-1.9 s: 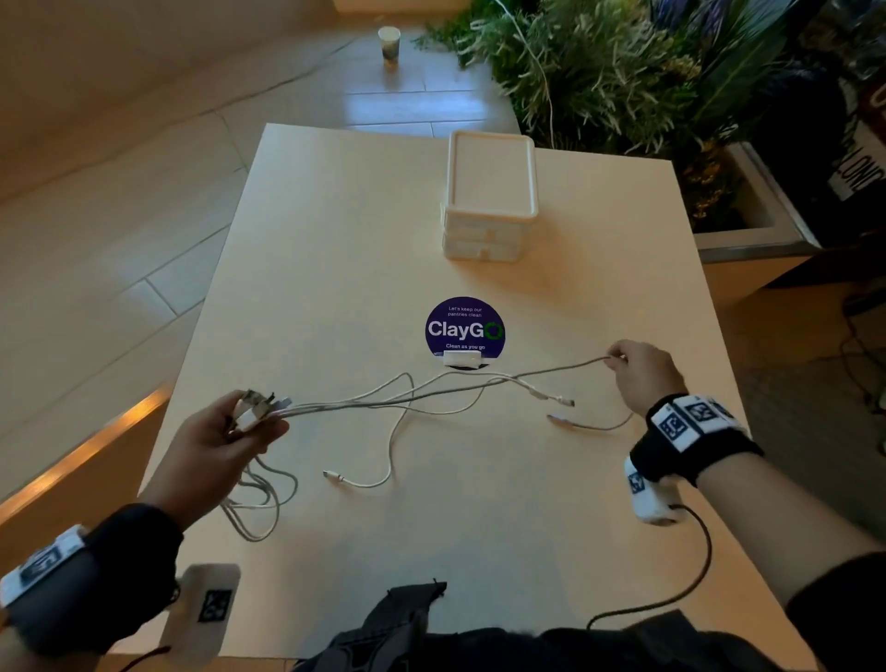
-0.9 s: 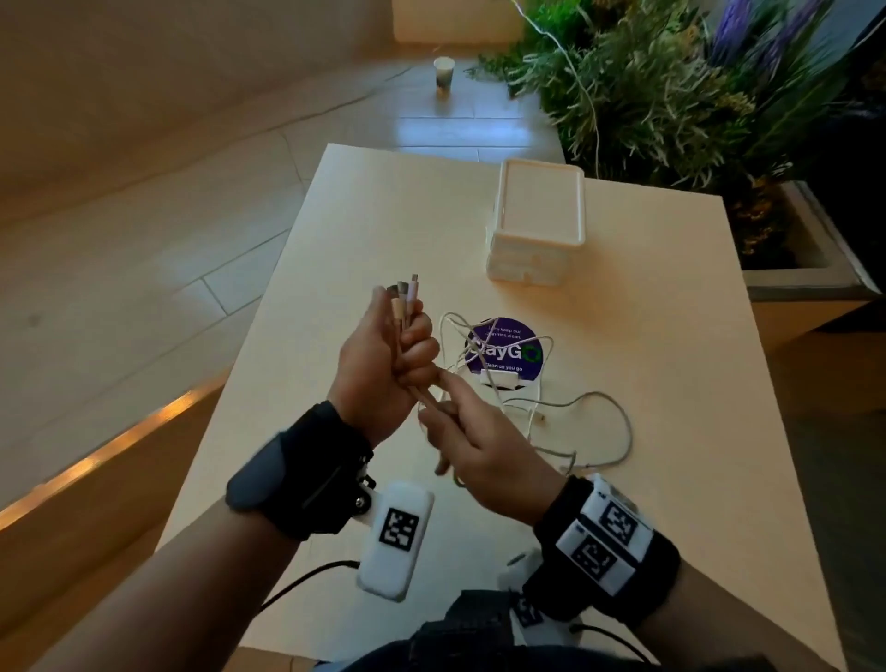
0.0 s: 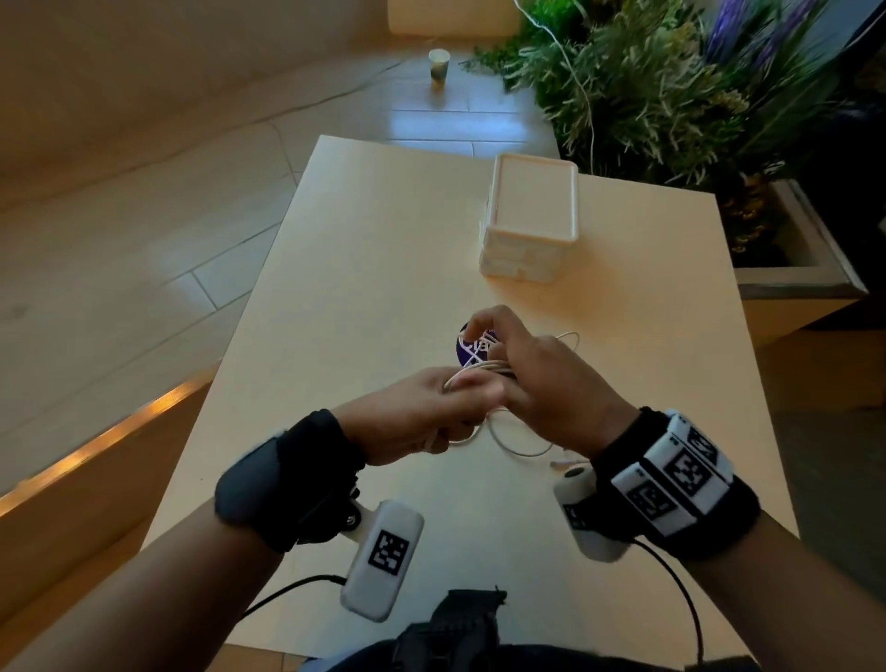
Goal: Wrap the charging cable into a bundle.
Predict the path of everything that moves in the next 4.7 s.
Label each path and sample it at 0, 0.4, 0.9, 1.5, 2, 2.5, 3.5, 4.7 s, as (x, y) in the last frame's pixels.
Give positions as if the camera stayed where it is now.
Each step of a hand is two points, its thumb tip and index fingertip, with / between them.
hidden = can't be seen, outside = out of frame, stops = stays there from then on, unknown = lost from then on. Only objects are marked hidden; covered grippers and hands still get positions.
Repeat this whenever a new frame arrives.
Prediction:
bunch of white charging cables: (482, 385) (468, 391) (432, 356) (421, 411) (447, 421) (444, 409) (399, 375) (441, 404)
left hand: (506, 370)/(497, 413) (449, 352)/(450, 398) (453, 331)/(469, 356) (334, 304)/(357, 329) (438, 347)/(473, 410) (478, 403)/(474, 415) (360, 307)/(381, 326) (431, 444)/(452, 430)
right hand: (453, 374)/(465, 341) (472, 365)/(461, 351) (451, 355)/(435, 319) (437, 448)/(429, 401) (479, 400)/(457, 395) (452, 354)/(442, 370) (442, 431)/(432, 398) (502, 398)/(481, 387)

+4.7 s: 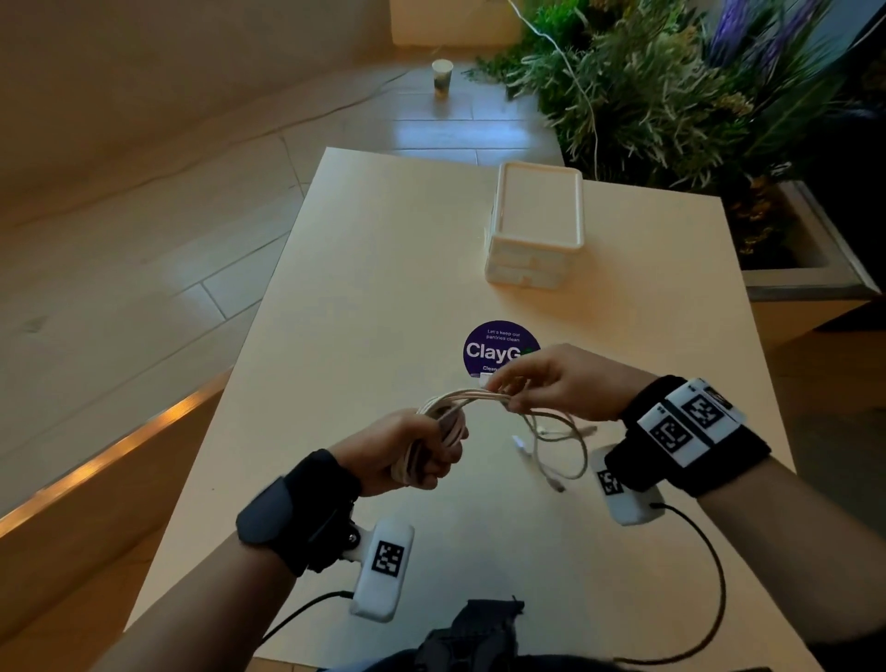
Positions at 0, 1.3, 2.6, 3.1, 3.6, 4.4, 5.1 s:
bunch of white charging cables: (450, 413) (427, 440) (430, 369) (417, 367) (421, 348) (425, 392) (456, 430)
left hand: (440, 453)/(461, 439) (428, 465)/(427, 475) (465, 362)/(458, 373) (407, 325)/(422, 338) (440, 314)/(444, 346) (415, 360)/(416, 374) (499, 450)/(498, 435)
right hand: (510, 406)/(489, 396) (558, 352)/(573, 353) (455, 374)/(447, 330) (449, 418)/(453, 353) (475, 453)/(454, 426) (459, 450)/(428, 413) (456, 401)/(451, 387)

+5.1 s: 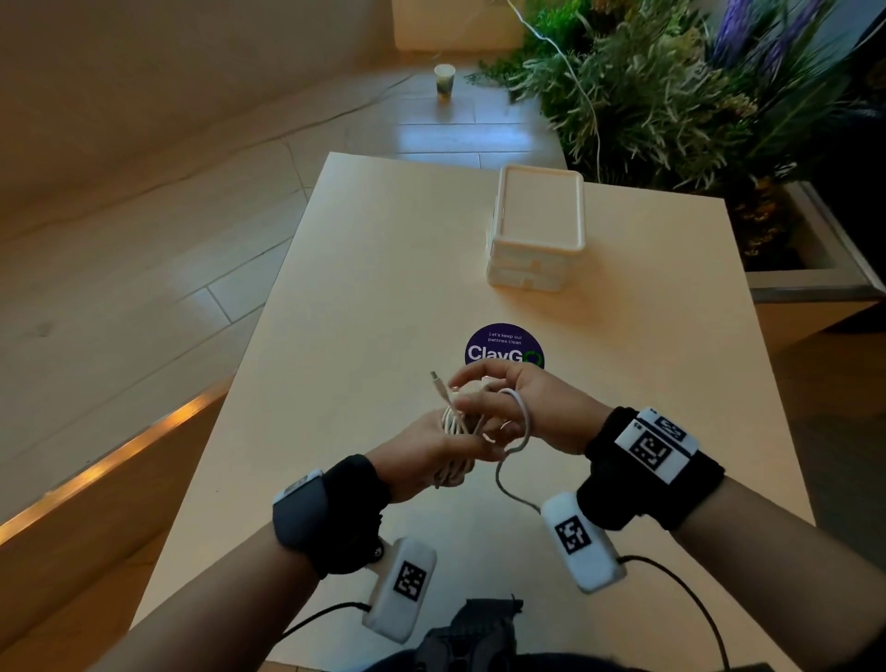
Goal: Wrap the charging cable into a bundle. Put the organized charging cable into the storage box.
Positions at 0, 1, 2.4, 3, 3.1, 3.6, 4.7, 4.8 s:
bunch of white charging cables: (455, 432) (433, 394) (454, 431) (425, 394) (435, 398) (435, 381) (376, 295) (378, 297)
left hand: (498, 453)/(498, 437) (461, 390)/(456, 343) (465, 388)/(492, 430) (441, 406)/(454, 376) (448, 421)/(466, 384) (463, 388)/(451, 363) (405, 289)/(384, 271) (405, 293)/(386, 275)
right hand: (455, 404)/(451, 389) (460, 383)/(458, 336) (471, 378)/(459, 372) (482, 394)/(477, 366) (481, 393)/(488, 339) (465, 398)/(459, 392) (520, 284)/(524, 300) (520, 304)/(522, 326)

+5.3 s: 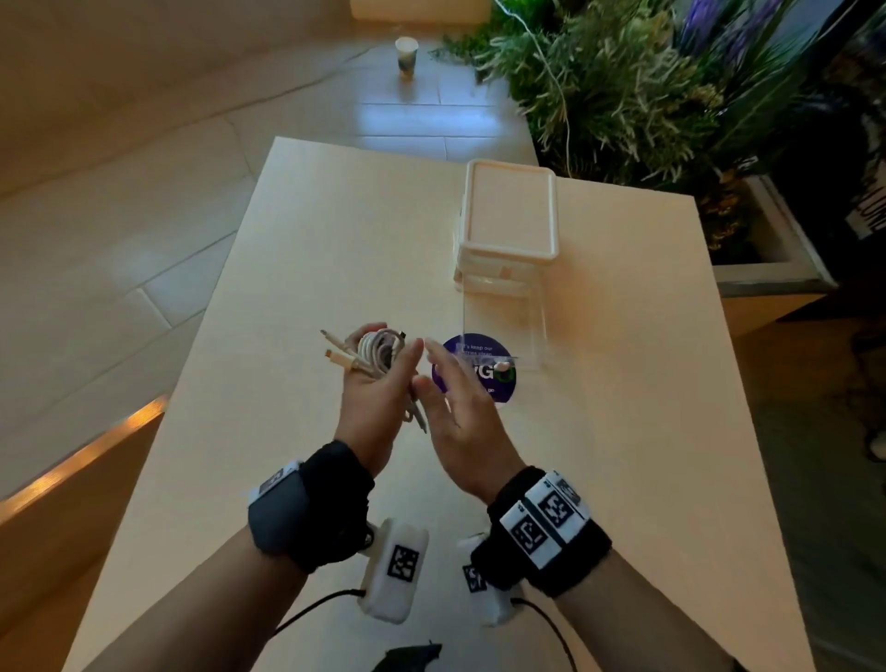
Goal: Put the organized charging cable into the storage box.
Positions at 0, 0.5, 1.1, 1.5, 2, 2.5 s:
bunch of white charging cables: (379, 355) (473, 413) (492, 311) (490, 303) (492, 290) (498, 290)
clear plastic drawer: (503, 330) (503, 330) (503, 330) (503, 330) (492, 312) (495, 305)
left hand: (416, 339)/(396, 330) (487, 360)/(518, 377) (438, 356)/(412, 314) (486, 382)/(485, 322) (499, 357)/(487, 246) (491, 346)/(484, 252)
right hand: (419, 375)/(422, 345) (475, 396)/(465, 376) (495, 331)/(514, 294) (484, 321)/(497, 292) (483, 317)/(489, 302) (474, 311)/(491, 275)

